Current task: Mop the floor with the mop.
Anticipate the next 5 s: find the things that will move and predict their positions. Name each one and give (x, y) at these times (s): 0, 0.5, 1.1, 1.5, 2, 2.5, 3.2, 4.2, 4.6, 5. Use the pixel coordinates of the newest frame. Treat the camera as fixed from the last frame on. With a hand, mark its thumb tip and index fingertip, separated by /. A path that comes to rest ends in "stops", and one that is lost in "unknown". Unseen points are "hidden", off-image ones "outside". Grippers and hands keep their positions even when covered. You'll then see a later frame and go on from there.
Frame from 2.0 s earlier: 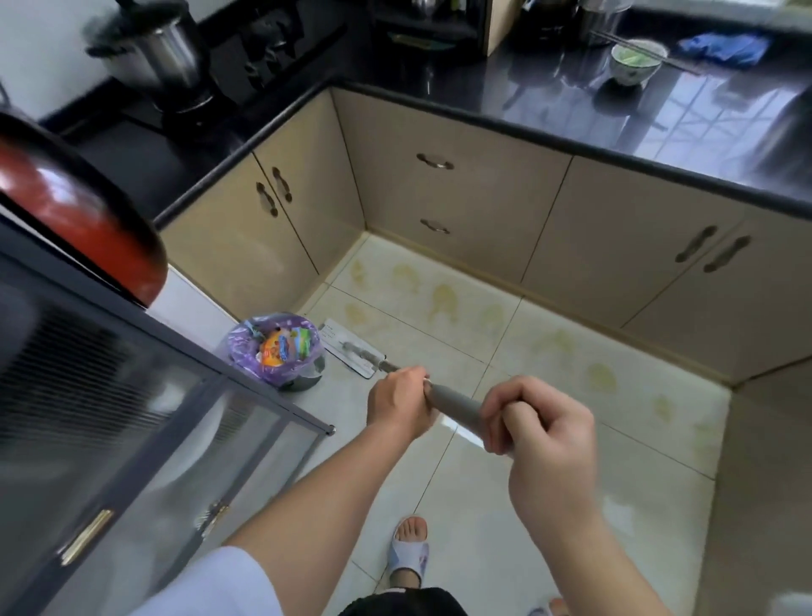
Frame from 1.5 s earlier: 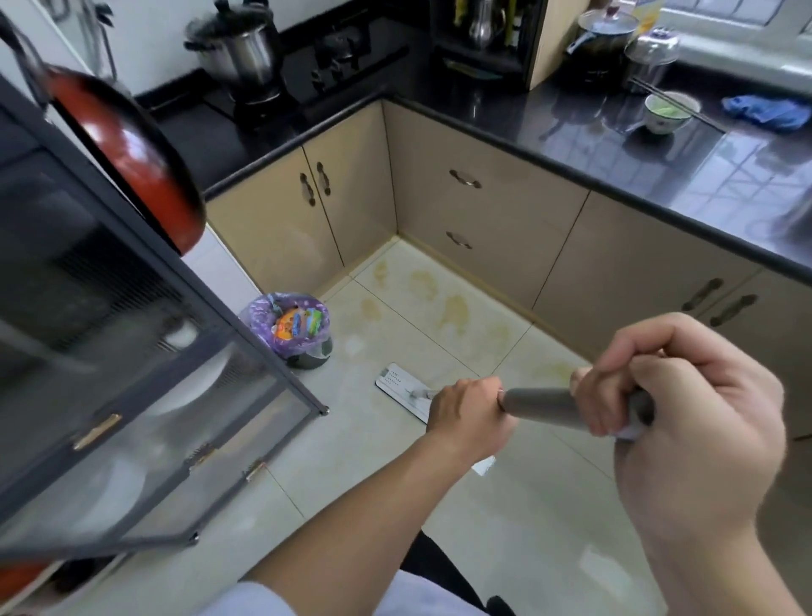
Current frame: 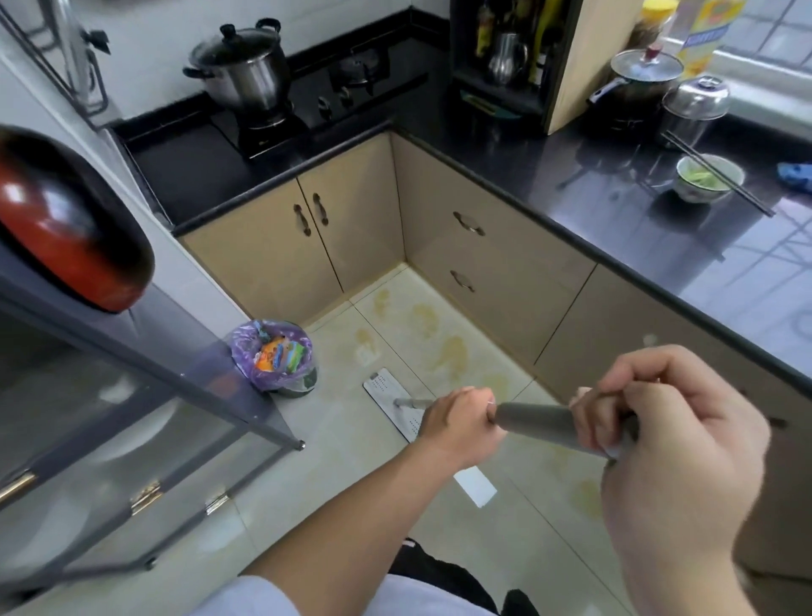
flat mop with grey handle: (426, 404) (372, 295) (398, 330) (532, 529) (395, 407) (301, 374) outside outside outside outside
left hand: (490, 415)/(487, 417) (399, 332)/(406, 329) (451, 365)/(446, 366) (617, 501)/(595, 511) (471, 431)/(453, 434) (340, 405)/(342, 409) outside outside outside outside
right hand: (616, 411)/(595, 400) (438, 323)/(421, 314) (526, 335)/(504, 330) outside (625, 427)/(607, 442) (346, 419)/(330, 448) unknown

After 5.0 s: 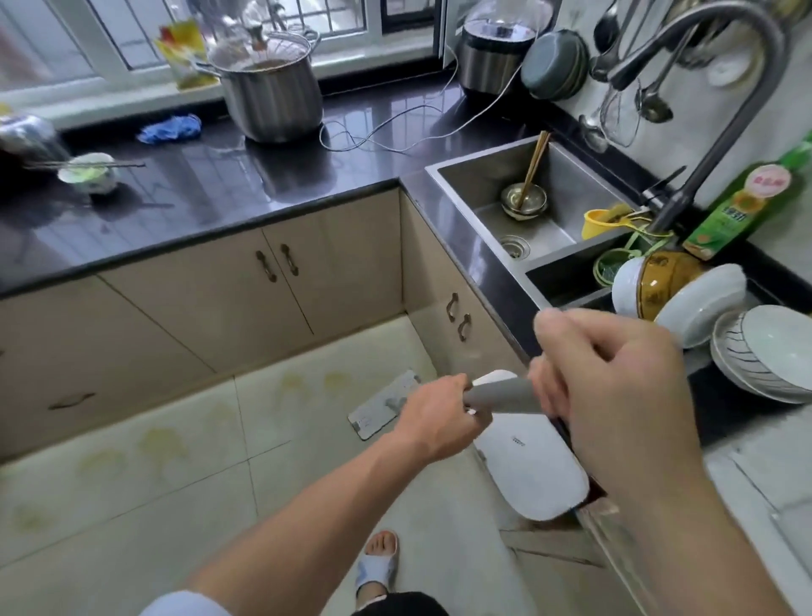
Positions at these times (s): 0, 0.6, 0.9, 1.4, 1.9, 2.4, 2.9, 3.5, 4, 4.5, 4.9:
flat mop with grey handle: (406, 404) (386, 406) (365, 332) (324, 327) (295, 434) (263, 528) (95, 479) (47, 480) outside outside outside
left hand: (481, 413)/(469, 411) (406, 421)/(417, 412) (421, 353)/(422, 354) (392, 351)/(385, 355) (365, 431)/(361, 436) (356, 502)/(353, 506) (212, 473)/(213, 482) (162, 489)/(181, 478) (161, 559)/(152, 573) (134, 580)/(154, 563) (69, 505)/(80, 503)
right hand: (543, 313)/(564, 394) (402, 497)/(447, 534) (463, 298)/(454, 337) (436, 271)/(429, 304) (350, 405)/(371, 472) (374, 569)/outside (13, 519)/(7, 602) outside outside outside outside

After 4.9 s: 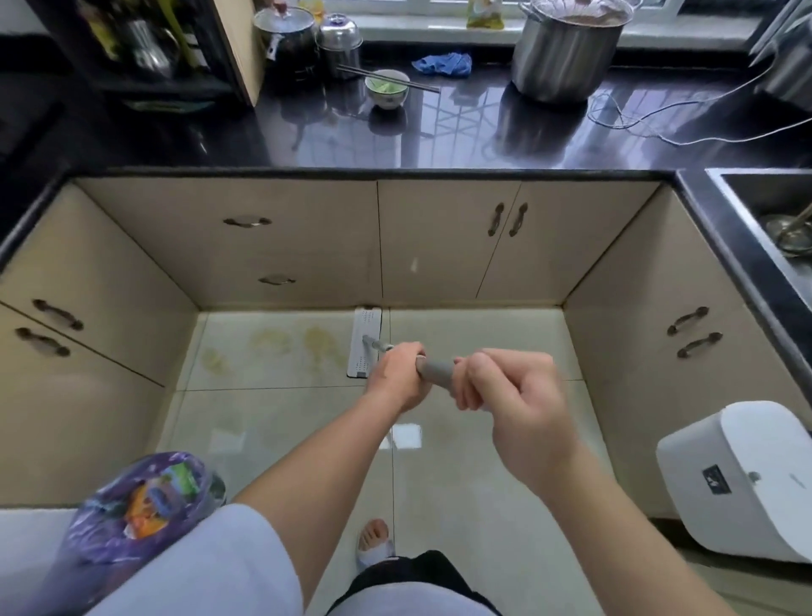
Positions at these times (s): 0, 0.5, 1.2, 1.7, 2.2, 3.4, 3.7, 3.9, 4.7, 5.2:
flat mop with grey handle: (387, 348) (283, 385) (218, 382) (232, 329) (191, 357) (249, 219) (190, 221) (181, 210) (380, 145) (306, 315)
left hand: (424, 369)/(425, 371) (370, 394)/(368, 407) (315, 406)/(313, 422) (286, 353)/(292, 352) (297, 363)/(295, 368) (304, 249)/(309, 252) (237, 253)/(244, 250) (234, 244)/(240, 243) (385, 198)/(379, 210) (320, 306)/(324, 311)
right hand: (472, 360)/(477, 409) (315, 328)/(355, 412) (213, 343)/(232, 423) (243, 344)/(267, 378) (186, 248)/(232, 315) (320, 105)/(328, 122) (261, 157)/(259, 178) (245, 138)/(241, 147) outside (293, 78)/(335, 88)

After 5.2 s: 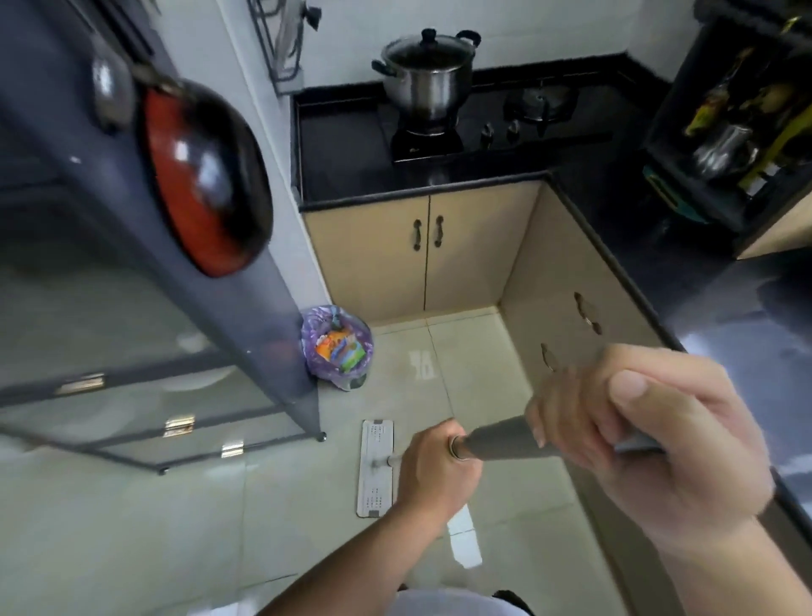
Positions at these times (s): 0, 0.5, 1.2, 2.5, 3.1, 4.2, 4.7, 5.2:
flat mop with grey handle: (397, 460) (253, 424) (329, 364) (450, 379) (357, 350) (355, 370) (377, 340) (483, 419)
left hand: (468, 448)/(461, 455) (353, 405)/(343, 411) (387, 379)/(383, 379) (474, 398)/(468, 396) (388, 384)/(391, 386) (398, 408)/(401, 410) (405, 365)/(412, 362) (483, 409)/(475, 409)
right hand: (605, 380)/(632, 446) (283, 334)/(325, 371) (419, 323)/(438, 368) (512, 299)/(539, 343) (410, 385)/(411, 429) (407, 363)/(433, 402) (413, 352)/(430, 382) (564, 418)/(579, 453)

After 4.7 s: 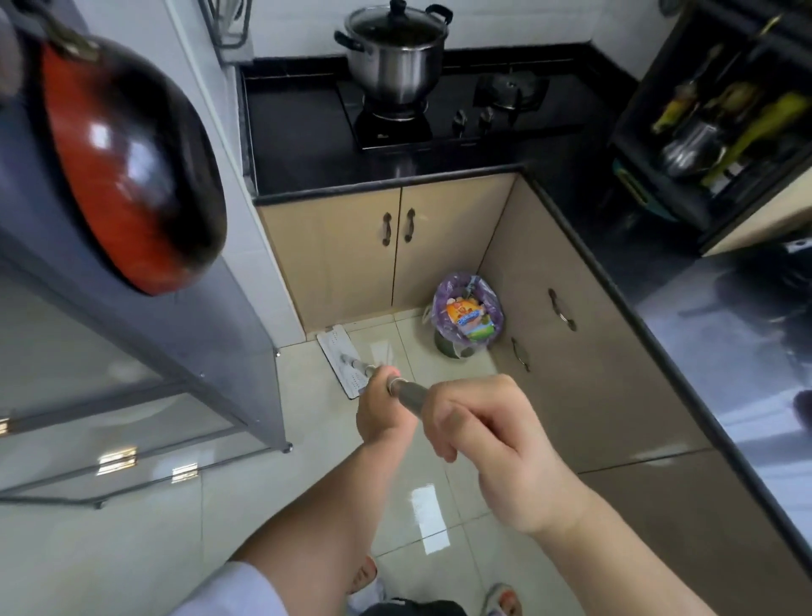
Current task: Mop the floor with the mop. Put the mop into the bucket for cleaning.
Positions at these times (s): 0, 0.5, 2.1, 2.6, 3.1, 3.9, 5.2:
flat mop with grey handle: (370, 371) (500, 461) hidden hidden hidden hidden hidden
left hand: (395, 387)/(402, 383) (484, 433)/(474, 432) outside unknown
right hand: (436, 408)/(459, 446) (633, 492)/(654, 536) unknown

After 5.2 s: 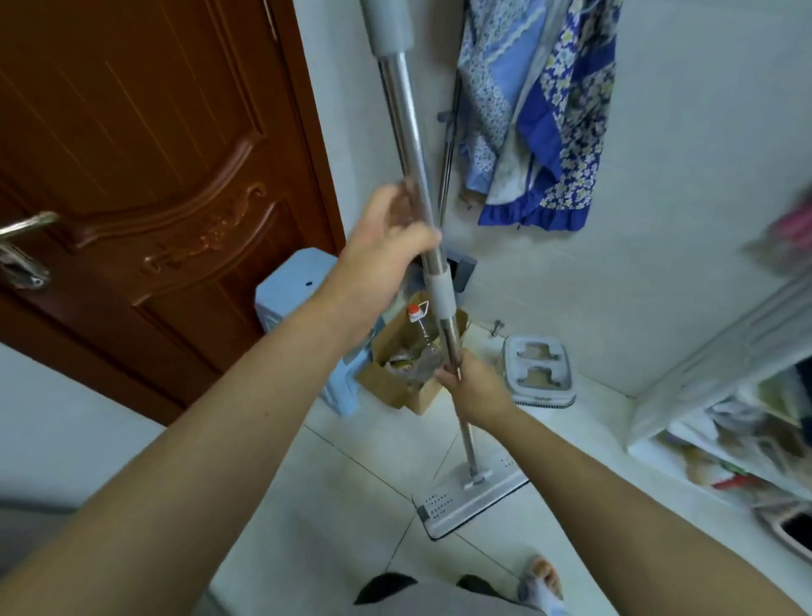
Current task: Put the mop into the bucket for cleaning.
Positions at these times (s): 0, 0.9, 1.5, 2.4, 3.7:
flat mop with grey handle: (440, 290) (526, 228) (630, 216) (671, 166) (684, 190)
left hand: (437, 235)/(429, 199) (592, 235)/(598, 244) (652, 233)/(636, 238) (645, 236)/(645, 231) (662, 231)/(673, 235)
right hand: (435, 370)/(445, 368) (600, 385)/(605, 396) (709, 150)/(700, 127) (676, 104)/(695, 106) (675, 159)/(678, 173)

